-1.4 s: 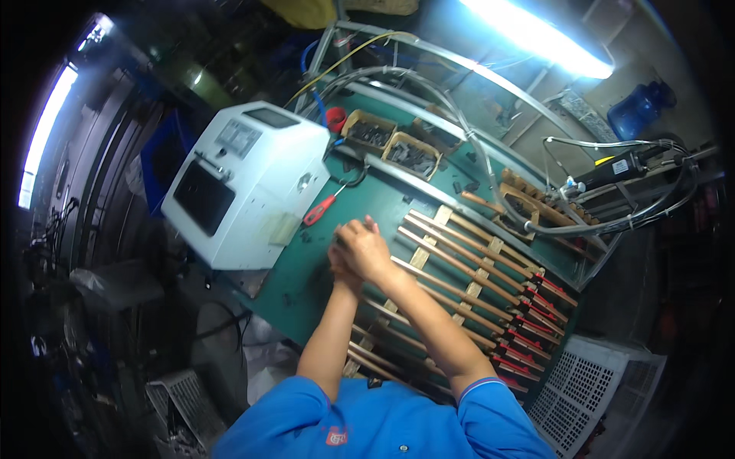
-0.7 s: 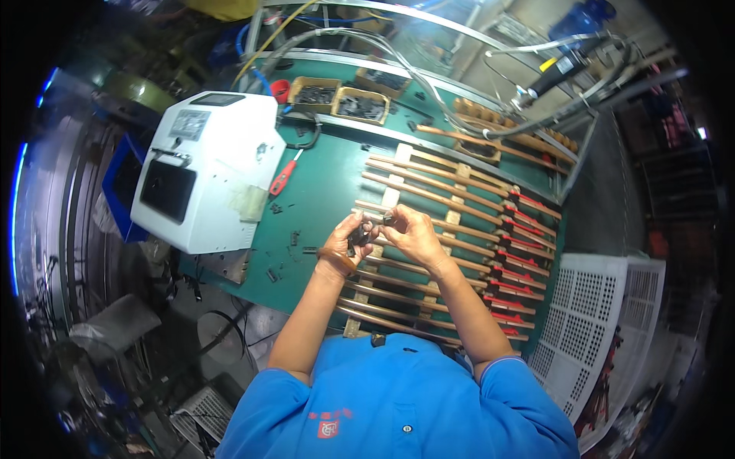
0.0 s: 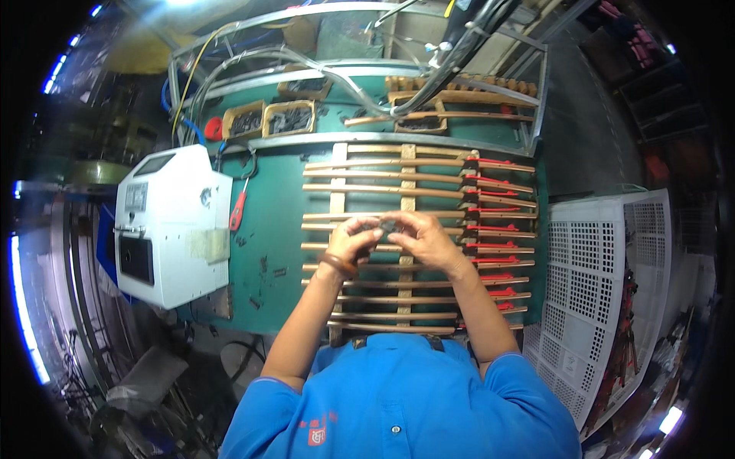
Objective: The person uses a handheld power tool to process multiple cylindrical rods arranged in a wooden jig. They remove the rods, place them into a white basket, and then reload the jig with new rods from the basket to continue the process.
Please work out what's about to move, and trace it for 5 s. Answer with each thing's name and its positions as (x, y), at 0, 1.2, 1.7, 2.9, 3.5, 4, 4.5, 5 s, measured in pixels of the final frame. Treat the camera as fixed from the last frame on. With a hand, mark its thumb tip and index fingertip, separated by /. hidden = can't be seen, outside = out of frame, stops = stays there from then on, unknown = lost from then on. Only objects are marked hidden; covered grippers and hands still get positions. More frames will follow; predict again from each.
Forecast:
black corded power screwdriver: (462, 17) (480, 78) (470, 90) (450, 82) (441, 89) (436, 90) (501, 74) (490, 93)
handful of small black plastic clips: (385, 231) (366, 194) hidden hidden hidden hidden (372, 212) (379, 229)
left hand: (378, 231)/(378, 223) (373, 199)/(370, 188) (382, 167)/(379, 160) (396, 170)/(395, 163) (395, 170)/(391, 166) (394, 167)/(391, 159) (370, 193)/(387, 189) (388, 205)/(389, 200)
right hand: (391, 239)/(385, 220) (449, 75)/(463, 42) (434, 79)/(454, 55) (419, 84)/(441, 63) (416, 97)/(430, 77) (408, 95)/(421, 83) (474, 48)/(489, 35) (463, 76)/(477, 60)

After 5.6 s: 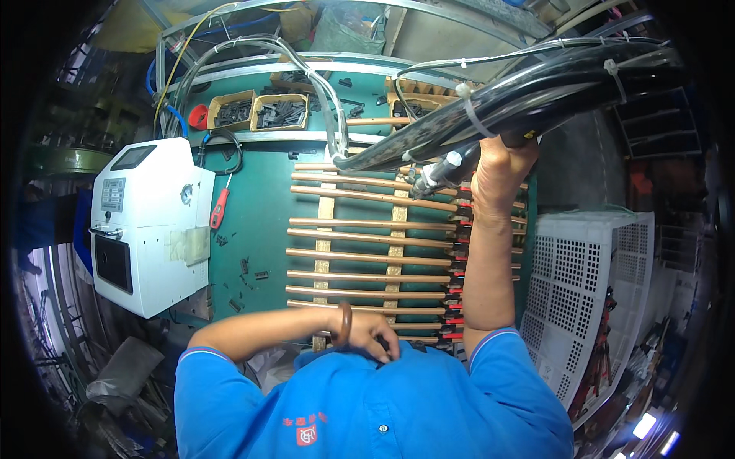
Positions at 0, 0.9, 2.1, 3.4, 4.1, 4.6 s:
black corded power screwdriver: (500, 138) (489, 135) (456, 133) (442, 144) (508, 173) (508, 174)
handful of small black plastic clips: (382, 343) (372, 185) hidden hidden (364, 234) (365, 230)
left hand: (385, 363)/(397, 359) (375, 188)/(375, 177) (384, 179)/(380, 173) (380, 179)/(379, 173) (372, 214)/(384, 202) (374, 216)/(381, 200)
right hand: (482, 108)/(496, 92) (474, 100)/(491, 85) (415, 129)/(436, 118) (414, 139)/(431, 123) (501, 137)/(519, 121) (502, 139)/(517, 130)

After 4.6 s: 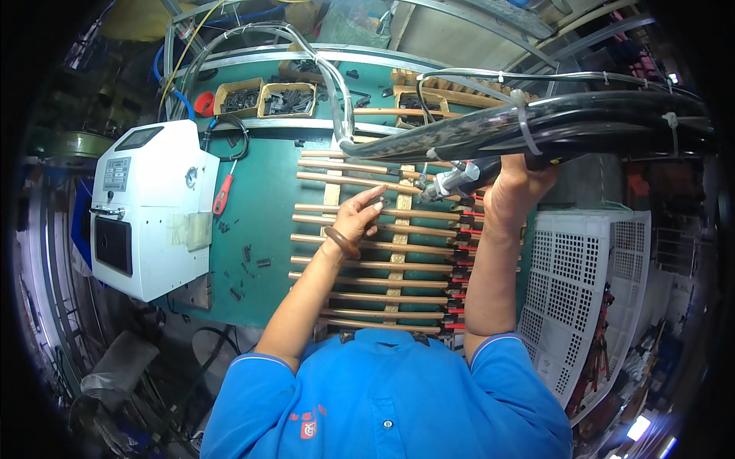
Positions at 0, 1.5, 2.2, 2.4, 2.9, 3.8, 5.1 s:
black corded power screwdriver: (514, 156) (504, 142) (501, 134) (505, 135) (502, 139) (489, 137) (458, 146)
handful of small black plastic clips: (370, 218) (365, 216) (372, 283) (374, 305) (380, 361) hidden hidden
left hand: (379, 204)/(385, 188) (377, 195)/(372, 199) (387, 189)/(384, 181) (386, 256)/(387, 250) (382, 377)/(404, 353) (391, 181)/(380, 176) (387, 183)/(379, 175)
right hand: (509, 123)/(522, 115) (476, 141)/(495, 121) (472, 129)/(489, 114) (473, 134)/(489, 120) (476, 136)/(495, 116) (464, 123)/(474, 112) (436, 147)/(442, 132)

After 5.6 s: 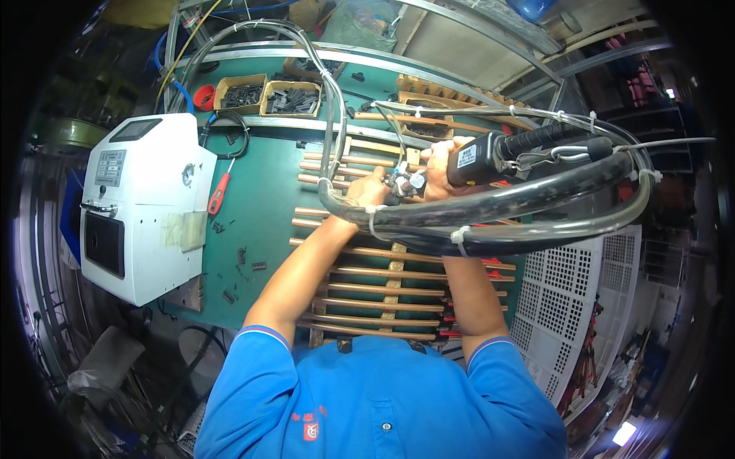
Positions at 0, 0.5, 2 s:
black corded power screwdriver: (465, 162) (472, 152) (559, 184)
left hand: (387, 196)/(381, 183) (393, 185)/(383, 176) (317, 252)/(322, 243)
right hand: (451, 161)/(454, 143) (441, 149)/(453, 136) (536, 150)/(549, 134)

